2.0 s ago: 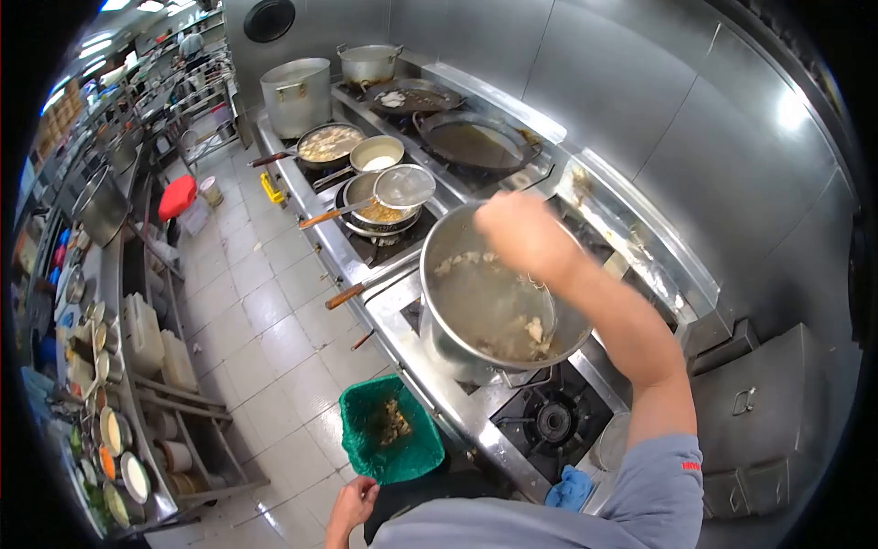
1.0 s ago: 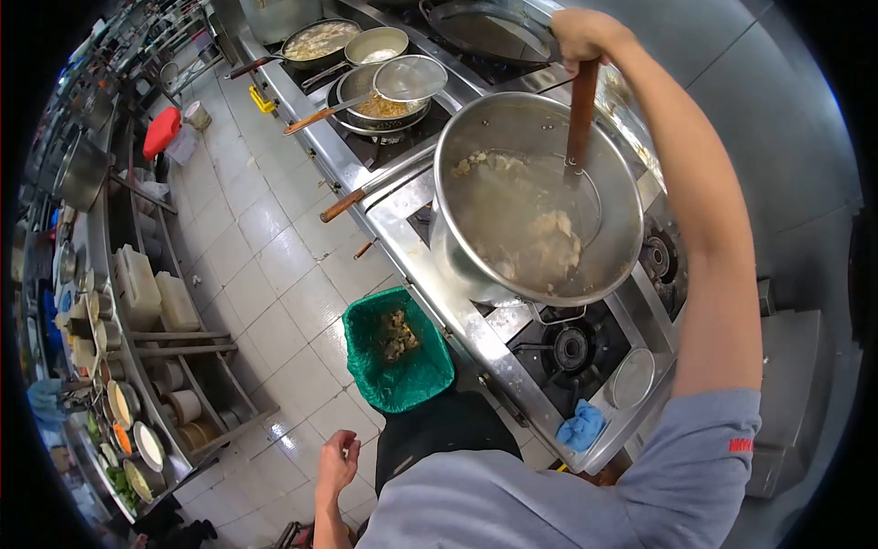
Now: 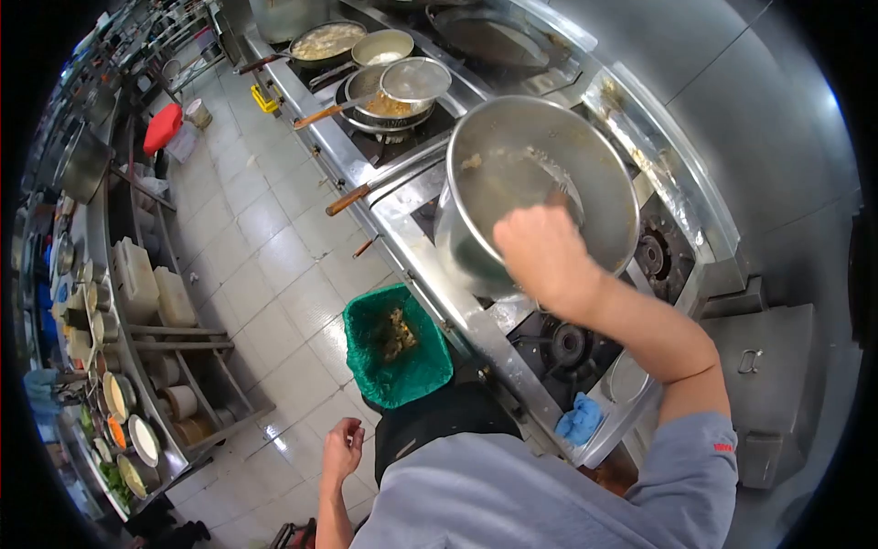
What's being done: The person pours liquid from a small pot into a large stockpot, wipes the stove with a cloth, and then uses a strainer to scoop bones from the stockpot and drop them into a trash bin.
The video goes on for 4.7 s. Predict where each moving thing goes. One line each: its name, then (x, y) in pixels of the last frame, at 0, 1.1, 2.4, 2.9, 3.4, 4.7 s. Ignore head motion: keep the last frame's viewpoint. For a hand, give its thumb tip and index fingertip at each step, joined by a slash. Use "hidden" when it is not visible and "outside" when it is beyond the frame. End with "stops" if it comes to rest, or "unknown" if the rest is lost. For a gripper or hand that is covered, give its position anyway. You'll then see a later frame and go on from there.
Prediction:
large wire strainer with wooden handle: (554, 195) (545, 244) (595, 299) (572, 305) (570, 347) (409, 409)
heap of boiled bones: hidden (500, 204) (514, 165) (525, 145) (544, 155) (401, 345)
left hand: (360, 428)/(358, 422) (388, 428)/(387, 422) (401, 487)/(398, 479) (390, 533)/(388, 527) (367, 542)/(364, 536) outside
right hand: (526, 240)/(525, 244) (610, 276)/(615, 274) (658, 351)/(648, 354) (615, 347)/(599, 345) (615, 379)/(602, 378) (415, 436)/(418, 435)

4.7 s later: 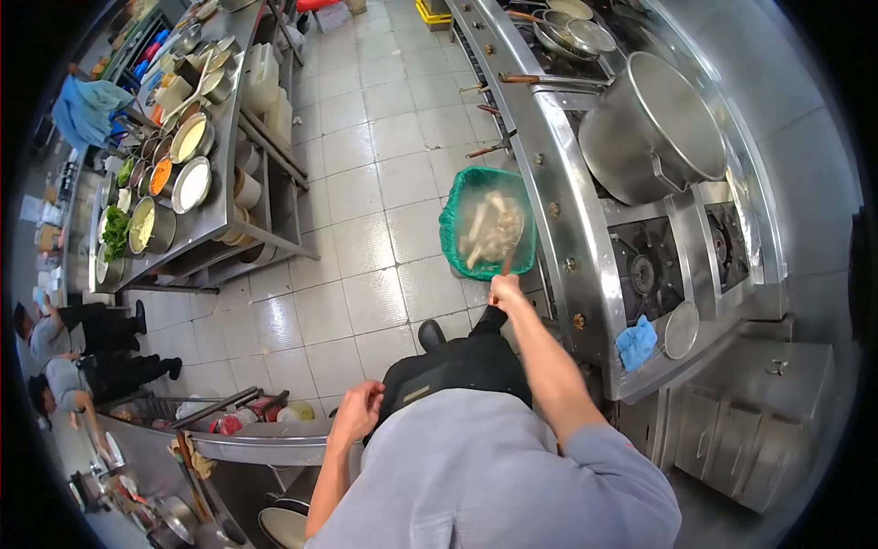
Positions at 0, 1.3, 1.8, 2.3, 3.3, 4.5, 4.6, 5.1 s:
large wire strainer with wooden handle: (506, 250) (629, 141) (707, 107) (671, 73) (685, 153) (690, 121) (692, 118) (707, 133)
bunch of long boiled bones: hidden hidden hidden hidden hidden (684, 84) (687, 80) (702, 88)
left hand: (378, 393)/(378, 387) (371, 338)/(373, 331) (391, 324)/(392, 318) (454, 310)/(452, 306) (478, 298)/(476, 295) (491, 276)/(490, 270) (484, 281)/(482, 274) (453, 308)/(454, 301)
right hand: (497, 282)/(501, 282) (643, 330)/(629, 316) (737, 200)/(748, 186) (687, 68)/(687, 69) (744, 160)/(748, 168) (725, 173)/(717, 178) (728, 182)/(720, 185) (724, 201)/(717, 201)

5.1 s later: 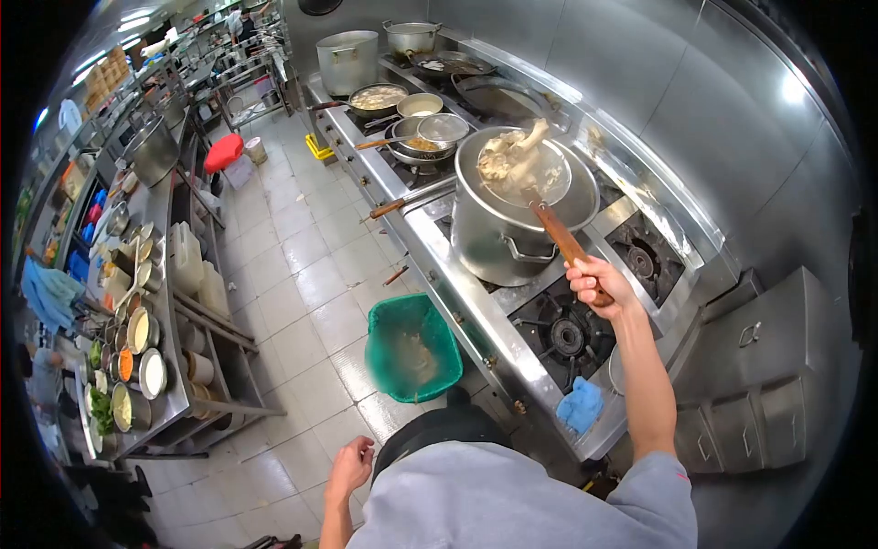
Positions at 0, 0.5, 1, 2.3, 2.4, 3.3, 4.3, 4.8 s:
large wire strainer with wooden handle: (535, 199) (536, 210) (532, 212) (425, 354) (401, 368) (499, 238) (513, 171) (543, 184)
bunch of long boiled bones: (512, 155) (531, 153) (535, 143) (430, 332) (428, 334) (415, 354) stops
left hand: (370, 449)/(370, 442) (365, 493)/(365, 486) (346, 497)/(345, 489) outside/(343, 546) (345, 547)/(342, 543) (342, 466)/(343, 460) (388, 411)/(388, 407) (392, 423)/(393, 419)
right hand: (579, 257)/(574, 260) (568, 258)/(560, 262) (584, 255)/(574, 261) (412, 399)/(423, 397) (406, 397)/(408, 400) (569, 434)/(552, 416) (587, 194)/(565, 174) (605, 187)/(604, 187)

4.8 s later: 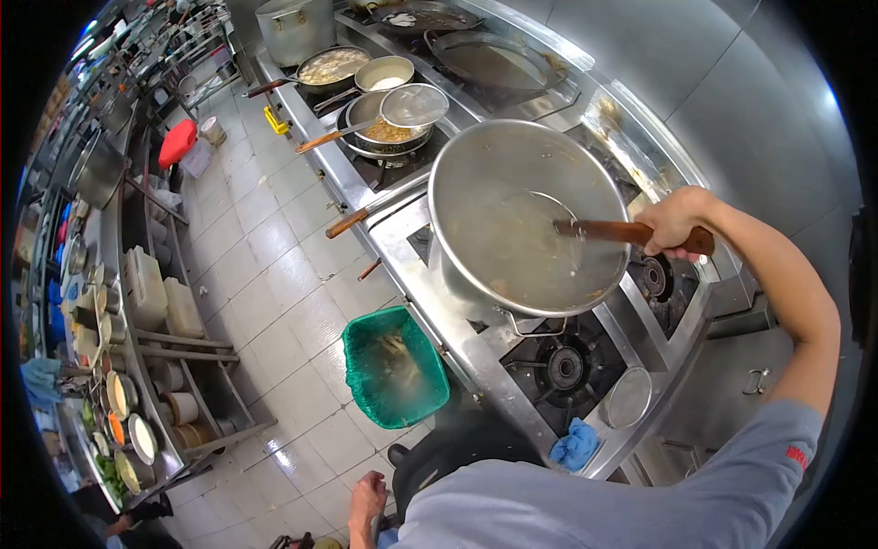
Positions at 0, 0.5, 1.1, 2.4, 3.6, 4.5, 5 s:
large wire strainer with wooden handle: (560, 228) (496, 262) (513, 268) (549, 300) (385, 398) (386, 416) (592, 255)
bunch of small bone scraps: hidden hidden (499, 245) (521, 255) (362, 395) hidden hidden
left hand: (380, 481)/(380, 475) (385, 484)/(386, 480) (357, 494)/(358, 487) (346, 544)/(347, 536) outside outside/(333, 545) (343, 500)/(344, 493)
right hand: (650, 252)/(646, 243) (563, 275)/(558, 289) (594, 320)/(587, 326) (607, 374)/(586, 377) (420, 459)/(421, 434) (437, 463)/(435, 450) (625, 486)/(630, 443)

